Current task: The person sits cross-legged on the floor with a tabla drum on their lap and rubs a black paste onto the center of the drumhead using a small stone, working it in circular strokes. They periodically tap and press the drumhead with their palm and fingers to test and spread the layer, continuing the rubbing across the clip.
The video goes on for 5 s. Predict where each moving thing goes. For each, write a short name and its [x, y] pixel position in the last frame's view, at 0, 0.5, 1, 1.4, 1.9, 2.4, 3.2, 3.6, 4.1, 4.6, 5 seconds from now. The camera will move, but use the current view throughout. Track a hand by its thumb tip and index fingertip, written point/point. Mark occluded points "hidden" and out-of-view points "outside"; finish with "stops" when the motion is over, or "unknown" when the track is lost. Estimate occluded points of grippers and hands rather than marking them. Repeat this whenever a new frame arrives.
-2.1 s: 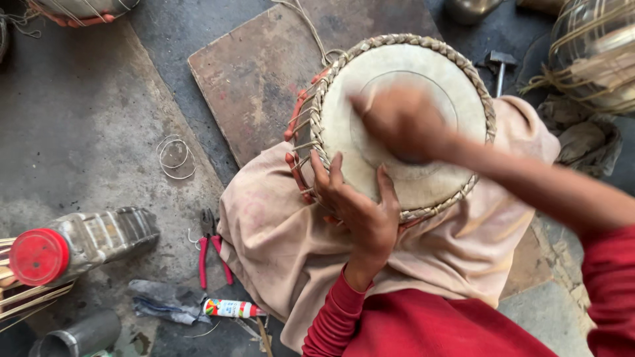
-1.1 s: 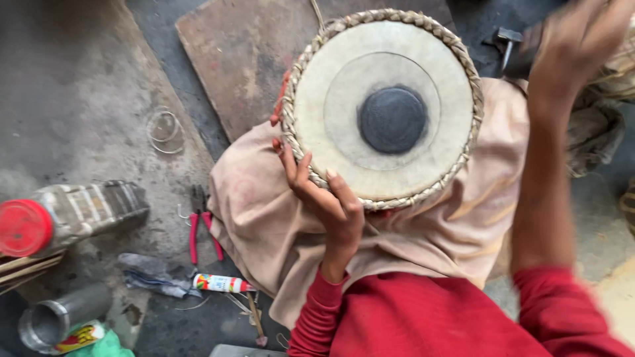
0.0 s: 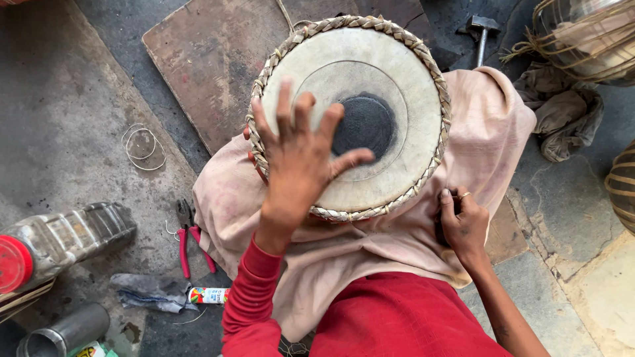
small black polishing stone: [440, 232] [440, 231] [442, 231] [439, 174] hidden hidden [482, 187] [504, 129] [438, 100] hidden hidden
left hand: [373, 157]/[334, 109] [340, 131]/[302, 107] [299, 178]/[268, 149] [343, 176]/[302, 155] [347, 167]/[302, 148] [330, 177]/[281, 158] [262, 183]/[220, 182] [245, 163]/[218, 164] [235, 161]/[213, 165] [328, 198]/[293, 173] [332, 198]/[310, 168]
right hand: [445, 192]/[446, 191] [445, 191]/[445, 191] [448, 187]/[449, 193] [465, 153]/[466, 148] [330, 43]/[343, 45] unknown

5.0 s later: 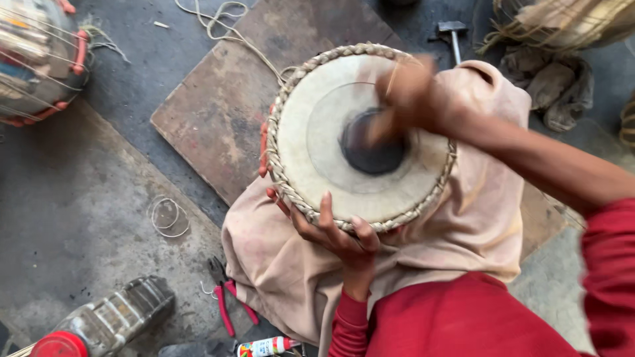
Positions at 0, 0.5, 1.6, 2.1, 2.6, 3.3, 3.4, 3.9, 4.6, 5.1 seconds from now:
tabla drum with braided rim and black center: [361, 140] [359, 134] [360, 135] [361, 133] [360, 132] [346, 142] stops
small black polishing stone: hidden hidden [410, 167] hidden hidden [493, 192] [492, 192] [490, 192] [465, 204] hidden
left hand: [354, 218]/[326, 195] [354, 214]/[329, 192] [353, 213]/[329, 190] [357, 209]/[331, 185] [351, 214]/[325, 189] [335, 228]/[311, 203] [334, 228]/[314, 202] [398, 216]/[390, 195] [380, 151]/[335, 109] [300, 120]/[258, 94]
right hand: [345, 138]/[341, 102] [364, 176]/[359, 150] [355, 195]/[362, 182] [355, 99]/[373, 99] unknown

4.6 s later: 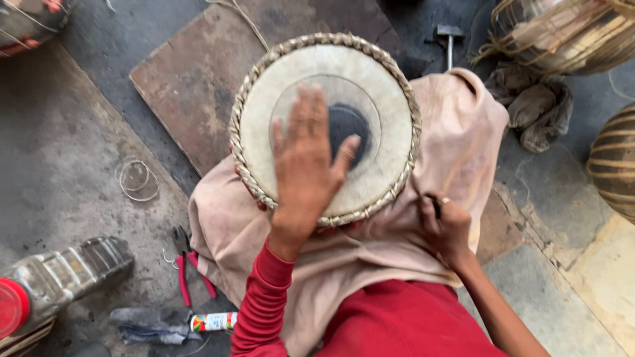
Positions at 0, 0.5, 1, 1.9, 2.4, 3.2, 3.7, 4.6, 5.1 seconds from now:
tabla drum with braided rim and black center: [324, 130] [324, 130] [336, 144] [334, 162] [333, 159] [330, 131] [322, 130] stops
small black polishing stone: [435, 208] hidden hidden hidden [397, 240] [384, 234] [382, 239] [384, 235] [399, 241]
left hand: [356, 142]/[318, 92] [280, 97]/[239, 64] [303, 117]/[252, 84] [304, 146]/[243, 113] [301, 140]/[239, 105] [298, 100]/[241, 64] [411, 171]/[379, 118] [404, 160]/[345, 115] [386, 199]/[331, 154]
right hand: [422, 199]/[423, 196] [402, 217]/[408, 213] [385, 232]/[378, 190] [403, 239]/[387, 216] [432, 275]/[424, 215] [385, 254]/[388, 218] [383, 256]/[384, 226] [376, 242]/[376, 239] [395, 208]/[387, 219]

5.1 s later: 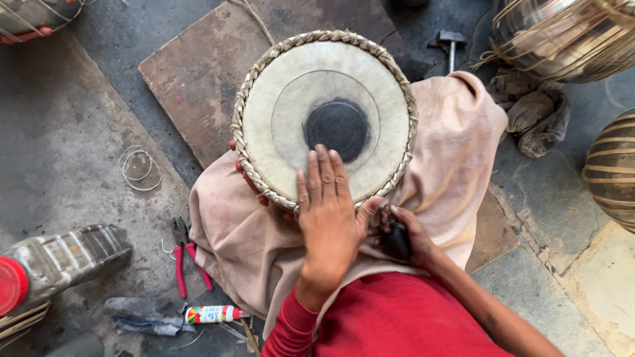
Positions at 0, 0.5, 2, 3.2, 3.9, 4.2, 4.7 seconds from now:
tabla drum with braided rim and black center: [323, 123] [323, 123] [323, 123] [326, 123] [338, 108] stops
small black polishing stone: [396, 240] [411, 214] [439, 209] [359, 160] [367, 135] [394, 112] [387, 105]
left hand: [384, 195]/[332, 148] [407, 197]/[366, 141] [398, 205]/[356, 148] [349, 186]/[326, 157] [366, 177]/[355, 150] [372, 174]/[362, 154] [369, 173]/[354, 160]
right hand: [392, 207]/[384, 218] [423, 204]/[403, 199] [450, 195]/[459, 189] [337, 166]/[344, 151] [371, 96]/[367, 84] [395, 100]/[380, 92] [392, 115]/[371, 113]

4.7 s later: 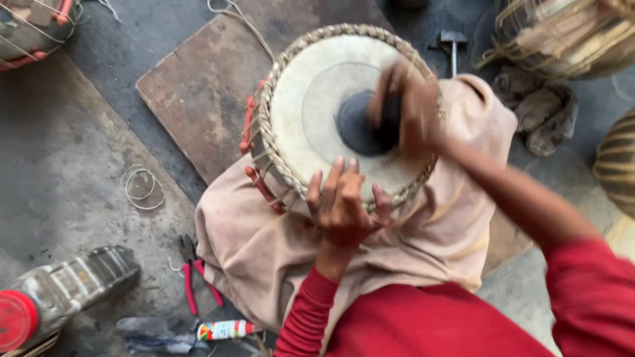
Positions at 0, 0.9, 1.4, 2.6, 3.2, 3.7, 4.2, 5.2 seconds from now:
tabla drum with braided rim and black center: [346, 121] [351, 112] [346, 119] [345, 112] [335, 115] [331, 104] [334, 102] [328, 130]
small black polishing stone: [391, 114] [392, 148] [405, 80] [407, 58] [388, 48] [368, 135] [374, 92] [420, 42]
left hand: [376, 184]/[360, 172] [380, 172]/[367, 166] [363, 179]/[352, 174] [359, 168]/[344, 160] [345, 162]/[333, 152] [328, 163]/[323, 151] [333, 162]/[320, 146] [332, 223]/[301, 200]
right hand: [397, 125]/[375, 123] [411, 63]/[389, 85] [422, 67]/[392, 75] [412, 54]/[389, 71] [392, 29]/[373, 53] [371, 82]/[359, 99] [378, 48]/[364, 71] outside/[440, 9]

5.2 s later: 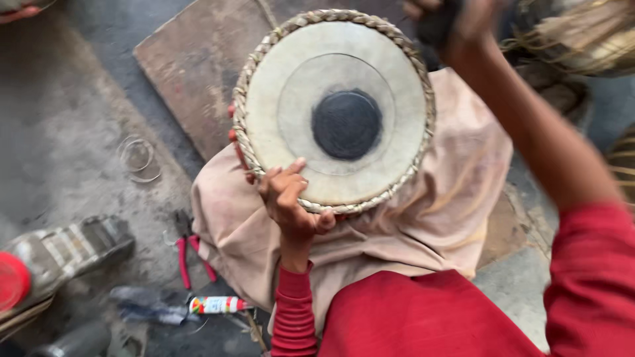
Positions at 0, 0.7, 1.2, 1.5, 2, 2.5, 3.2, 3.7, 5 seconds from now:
tabla drum with braided rim and black center: [333, 112] [325, 114] [324, 114] [324, 114] [324, 114] [326, 112] [357, 92] [354, 103] [351, 101]
small black polishing stone: [437, 24] [490, 189] [492, 191] [492, 191] [494, 191] [420, 161] [382, 123] [406, 34] hidden
left hand: [330, 208]/[300, 183] [330, 192]/[309, 178] [373, 152]/[358, 116] [372, 164]/[356, 116] [330, 153]/[327, 131] [281, 171]/[224, 154] [328, 159]/[296, 139] stops
right hand: outside [552, 161]/[510, 167] [552, 162]/[513, 168] [552, 161]/[515, 167] [555, 158]/[518, 163] [437, 133]/[440, 132] [368, 101]/[368, 67] [382, 53]/[387, 33] unknown

